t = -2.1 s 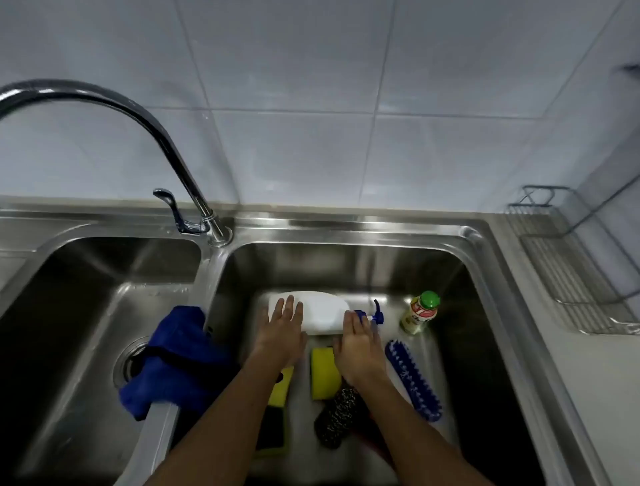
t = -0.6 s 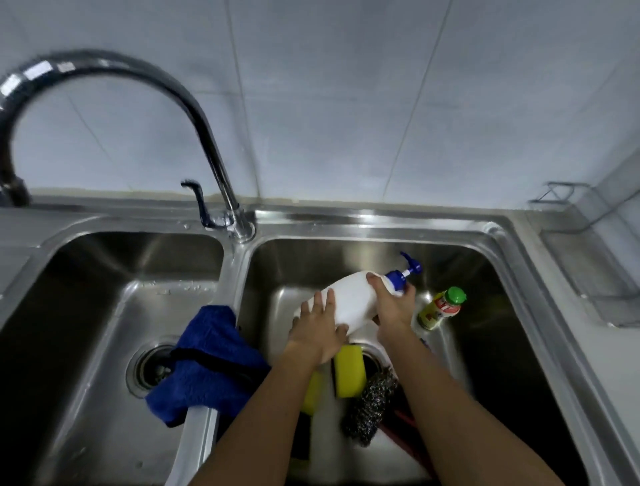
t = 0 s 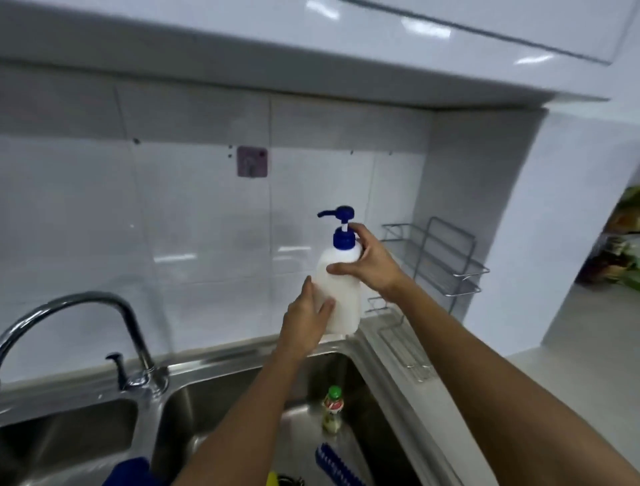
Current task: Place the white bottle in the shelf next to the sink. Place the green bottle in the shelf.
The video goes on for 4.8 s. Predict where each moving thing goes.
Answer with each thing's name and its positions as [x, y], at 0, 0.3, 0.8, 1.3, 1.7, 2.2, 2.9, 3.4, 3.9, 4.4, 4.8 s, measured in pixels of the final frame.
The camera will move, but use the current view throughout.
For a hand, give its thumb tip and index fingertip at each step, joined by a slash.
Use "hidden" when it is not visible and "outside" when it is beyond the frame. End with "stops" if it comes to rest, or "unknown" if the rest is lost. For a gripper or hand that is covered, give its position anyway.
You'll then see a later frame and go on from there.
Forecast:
white pump bottle: [338, 284] [408, 222] [447, 213] [441, 222] [438, 233] [437, 228] [409, 212] stops
left hand: [333, 296]/[314, 273] [400, 229]/[390, 210] [437, 214]/[431, 202] [437, 216]/[438, 210] [437, 223]/[438, 219] [429, 222]/[431, 225] [415, 224]/[401, 221] [415, 225]/[400, 221] [360, 283]/[344, 270] [327, 403]/[311, 383] [338, 430]/[325, 409]
right hand: [327, 271]/[337, 233] [394, 226]/[398, 177] [452, 189]/[466, 154] [443, 195]/[450, 165] [453, 208]/[474, 180] [450, 263]/[459, 238] [424, 255]/[429, 228] [420, 246]/[425, 229] [389, 274]/[387, 245] [350, 380]/[340, 348] [338, 403]/[324, 377]

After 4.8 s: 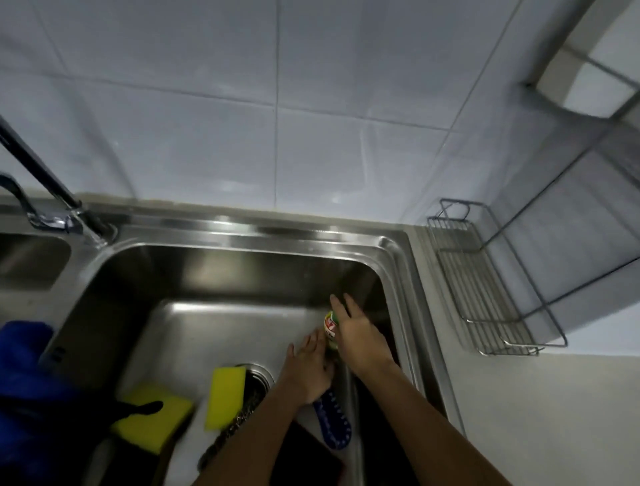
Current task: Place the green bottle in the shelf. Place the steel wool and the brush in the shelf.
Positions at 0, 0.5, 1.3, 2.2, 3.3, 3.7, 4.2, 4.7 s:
green-capped dish soap bottle: [331, 326] [346, 310] outside outside outside outside stops
left hand: [331, 357]/[324, 324] [352, 349]/[331, 304] outside outside outside [585, 87]/[564, 33] [279, 302]/[276, 253] [230, 424]/[232, 378]
right hand: [340, 329]/[332, 290] [341, 287]/[344, 262] outside outside outside outside [347, 319]/[366, 259] [297, 413]/[310, 361]

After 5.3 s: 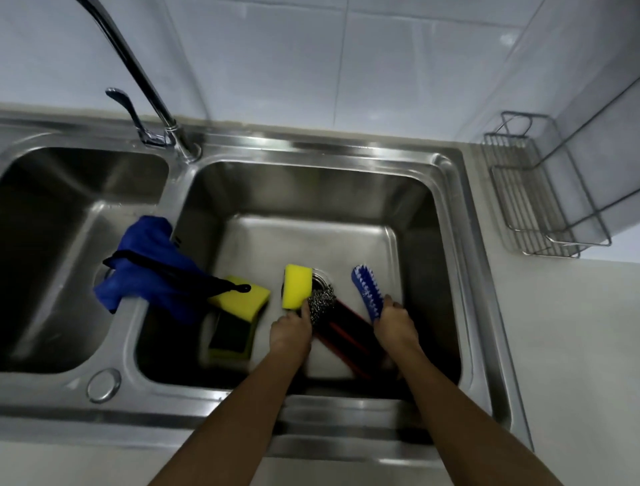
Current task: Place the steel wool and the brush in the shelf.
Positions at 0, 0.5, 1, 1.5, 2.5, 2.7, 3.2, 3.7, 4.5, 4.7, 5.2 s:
steel wool scrubber: [320, 304] [318, 300] [377, 180] outside outside outside outside outside outside outside outside
blue scrub brush: [368, 293] [368, 289] [430, 166] outside outside outside outside outside outside outside outside
left hand: [297, 324]/[302, 295] [318, 312]/[302, 297] [372, 196]/[356, 165] outside outside outside outside outside outside outside outside
right hand: [378, 320]/[387, 302] [372, 309]/[389, 293] [440, 200]/[462, 175] outside outside outside outside outside outside outside outside

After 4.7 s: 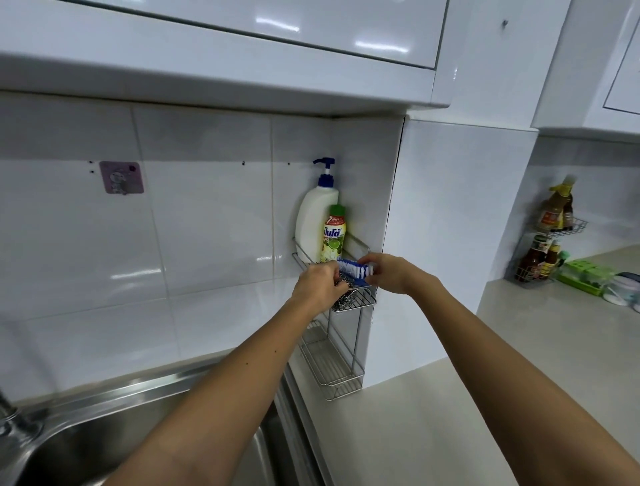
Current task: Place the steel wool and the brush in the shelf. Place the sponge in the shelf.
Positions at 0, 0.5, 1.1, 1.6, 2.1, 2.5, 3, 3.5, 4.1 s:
steel wool scrubber: [346, 296] [345, 296] [346, 291] [331, 282] stops
left hand: [344, 281]/[336, 279] [343, 281]/[335, 279] [341, 275]/[339, 271] [302, 290]/[298, 263] [188, 419]/[184, 385] outside outside outside outside
right hand: [367, 279]/[359, 262] [361, 279]/[360, 265] [370, 272]/[364, 259] [336, 302]/[335, 271] [229, 421]/[233, 376] outside/[201, 463] outside outside outside

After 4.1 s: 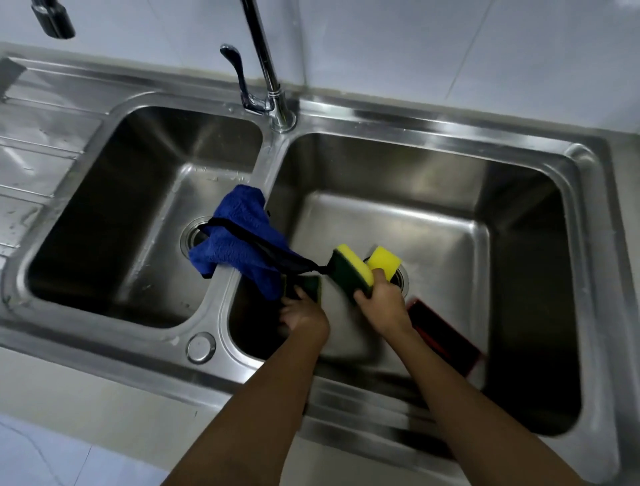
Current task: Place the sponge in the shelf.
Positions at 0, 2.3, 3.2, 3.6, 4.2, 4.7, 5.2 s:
yellow and green sponge: [350, 272] outside outside outside outside outside outside
yellow and green sponge: [304, 290] outside outside stops
left hand: [308, 309]/[291, 282] outside outside outside outside outside [458, 258]/[450, 226]
right hand: [357, 292]/[373, 276] outside outside unknown

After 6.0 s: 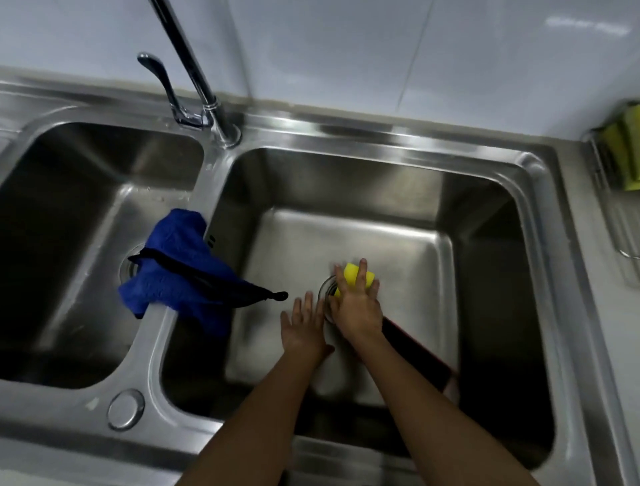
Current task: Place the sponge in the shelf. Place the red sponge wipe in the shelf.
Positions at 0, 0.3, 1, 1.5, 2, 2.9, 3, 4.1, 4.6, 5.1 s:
yellow and green sponge: [355, 278] [358, 272] outside outside outside outside stops
red and black sponge wipe: [418, 357] [418, 357] [418, 357] [418, 357] [418, 357] [418, 357] [394, 358] [622, 233] outside outside
left hand: [332, 342]/[318, 295] [331, 344]/[318, 294] [539, 263]/[537, 216] outside outside [383, 376]/[372, 329] [383, 385]/[368, 337] [609, 256]/[596, 194] outside outside
right hand: [331, 296]/[338, 262] [337, 291]/[340, 260] outside outside outside [404, 376]/[405, 315] [404, 385]/[402, 328] outside outside outside

